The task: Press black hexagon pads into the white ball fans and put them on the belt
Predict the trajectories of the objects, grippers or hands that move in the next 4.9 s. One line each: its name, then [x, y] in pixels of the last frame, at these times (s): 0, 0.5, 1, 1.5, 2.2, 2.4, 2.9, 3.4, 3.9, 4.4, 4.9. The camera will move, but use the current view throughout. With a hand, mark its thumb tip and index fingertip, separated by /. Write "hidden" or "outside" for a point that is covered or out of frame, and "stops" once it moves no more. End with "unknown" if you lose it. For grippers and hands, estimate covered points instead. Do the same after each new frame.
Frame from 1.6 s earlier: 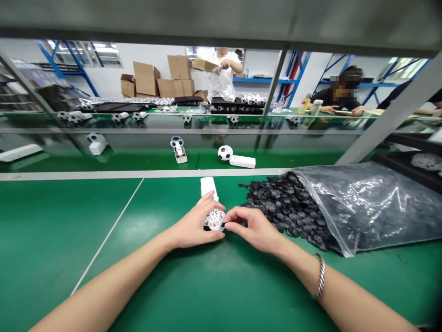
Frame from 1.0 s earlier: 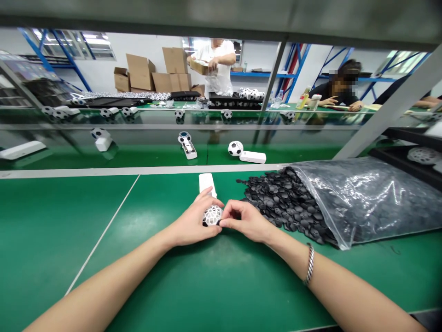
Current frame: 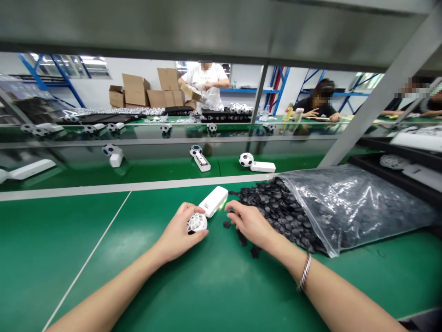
white ball fan with blue center and open handle: [206, 211] [208, 220] [205, 219] [206, 218] [199, 207] [201, 210] [202, 228] [181, 228] [180, 231] stops
white ball fan with grille: [17, 172] [17, 172] [17, 172] [17, 172] [17, 172] [17, 172] [17, 172] [17, 172] [109, 167] [117, 170] [88, 222]
black hexagon pad: hidden [214, 222] [205, 230] [202, 234] hidden hidden hidden hidden hidden hidden hidden
black hexagon pad: hidden hidden hidden hidden hidden hidden hidden [231, 214] [224, 220] [222, 219] [220, 215]
left hand: [203, 230]/[206, 215] [197, 238]/[206, 217] [200, 241]/[208, 219] [205, 240]/[209, 219] [195, 210]/[195, 203] [196, 209]/[202, 204] [194, 238]/[194, 214] [194, 233]/[186, 215] [130, 179]/[113, 167] [122, 178]/[113, 169] [76, 236]/[81, 217]
right hand: [230, 215]/[226, 216] [217, 224]/[212, 226] [209, 230]/[207, 232] [206, 233]/[206, 235] [204, 222]/[208, 207] [200, 229]/[209, 199] [214, 222]/[214, 203] [233, 216]/[231, 218] [228, 215]/[228, 221] [222, 218]/[222, 224] [222, 216]/[219, 217]

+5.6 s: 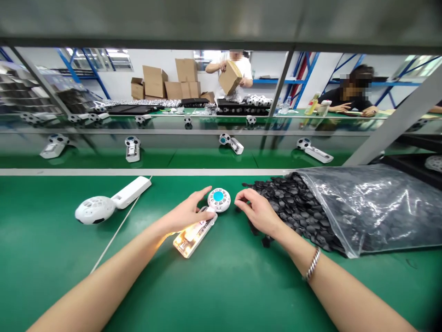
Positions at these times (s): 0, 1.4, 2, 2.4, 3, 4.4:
white ball fan with blue center and open handle: [204, 220] [203, 223] [206, 221] [205, 221] [206, 221] [212, 225]
black hexagon pad: [237, 204] [231, 203] [234, 199] [227, 206] hidden hidden
left hand: [213, 212]/[212, 187] [192, 247]/[198, 228] [190, 247]/[197, 225] [211, 199]/[215, 185] [216, 199]/[219, 186] [219, 198]/[221, 190]
right hand: [238, 201]/[237, 204] [233, 203]/[229, 201] [236, 203]/[231, 199] [230, 208]/[228, 209] [222, 210]/[221, 212] [219, 212]/[220, 192]

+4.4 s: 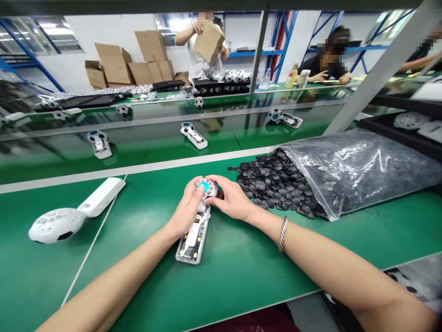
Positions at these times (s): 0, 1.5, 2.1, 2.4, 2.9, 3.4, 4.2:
white ball fan with blue center and open handle: [199, 217] [192, 203] stops
black hexagon pad: hidden [216, 193] [212, 195] [208, 206] stops
left hand: [202, 187]/[205, 179] [189, 211]/[204, 182] [189, 210]/[203, 182] [188, 210]/[204, 183] [209, 210]/[204, 184] stops
right hand: [205, 201]/[203, 181] [218, 196]/[214, 193] [217, 196]/[211, 195] [213, 207]/[207, 209] [209, 206]/[208, 206] [209, 204]/[209, 186] [209, 204]/[205, 187]

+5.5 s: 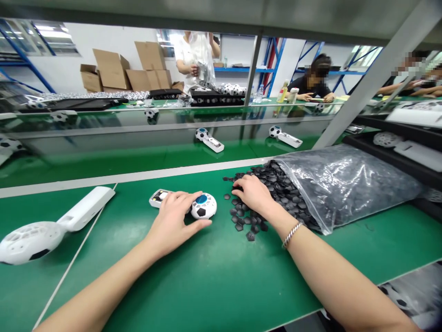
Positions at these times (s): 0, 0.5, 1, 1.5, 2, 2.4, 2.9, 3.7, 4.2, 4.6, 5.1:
black hexagon pad: [202, 212] [199, 218] [189, 219] [187, 218] hidden hidden hidden hidden hidden hidden hidden
black hexagon pad: hidden hidden [218, 195] [202, 220] [200, 219] [201, 219] [201, 217] [200, 217] [199, 218] hidden hidden
right hand: [234, 191]/[234, 188] [231, 192]/[227, 193] [221, 194]/[219, 196] [206, 219]/[206, 218] [205, 218]/[206, 203] [204, 221]/[200, 201] [204, 218]/[199, 200] [202, 219]/[200, 202] [203, 219]/[199, 201] [199, 221]/[199, 203] [199, 221]/[200, 202]

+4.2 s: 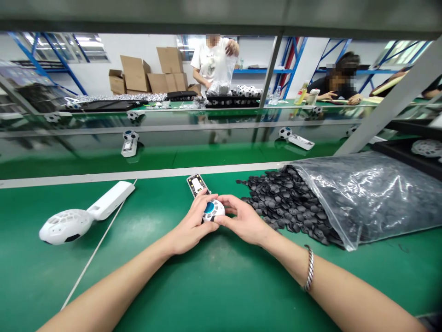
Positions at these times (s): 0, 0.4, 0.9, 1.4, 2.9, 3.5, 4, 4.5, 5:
black hexagon pad: [213, 219] hidden hidden hidden [196, 218] stops
black hexagon pad: hidden hidden hidden hidden [223, 208] [210, 219] stops
left hand: [217, 224]/[219, 198] [215, 225]/[218, 197] [216, 224]/[220, 199] [216, 224]/[220, 198] [205, 227]/[213, 200] [209, 223]/[212, 197] [209, 222]/[213, 199] [209, 225]/[213, 200] [210, 221]/[212, 200]
right hand: [216, 220]/[213, 201] [213, 222]/[213, 204] [213, 222]/[214, 203] [210, 221]/[214, 206] [225, 207]/[227, 206] [213, 219]/[216, 219] [213, 219]/[219, 213] [211, 221]/[215, 210] [211, 218]/[220, 210]

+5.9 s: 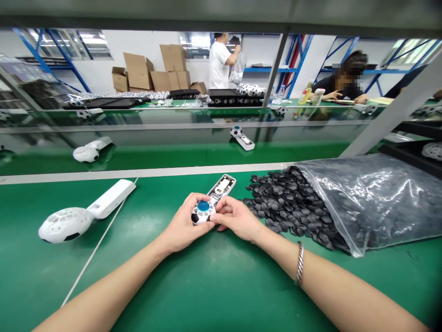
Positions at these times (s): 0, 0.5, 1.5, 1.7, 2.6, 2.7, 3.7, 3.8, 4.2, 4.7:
right hand: [209, 218]/[218, 212] [209, 217]/[219, 211] [210, 216]/[218, 210] [212, 218]/[212, 211] [216, 217]/[210, 218] [218, 218]/[210, 217] [210, 219]/[210, 220] [210, 219]/[211, 219] [209, 219]/[212, 218] [208, 217]/[210, 202]

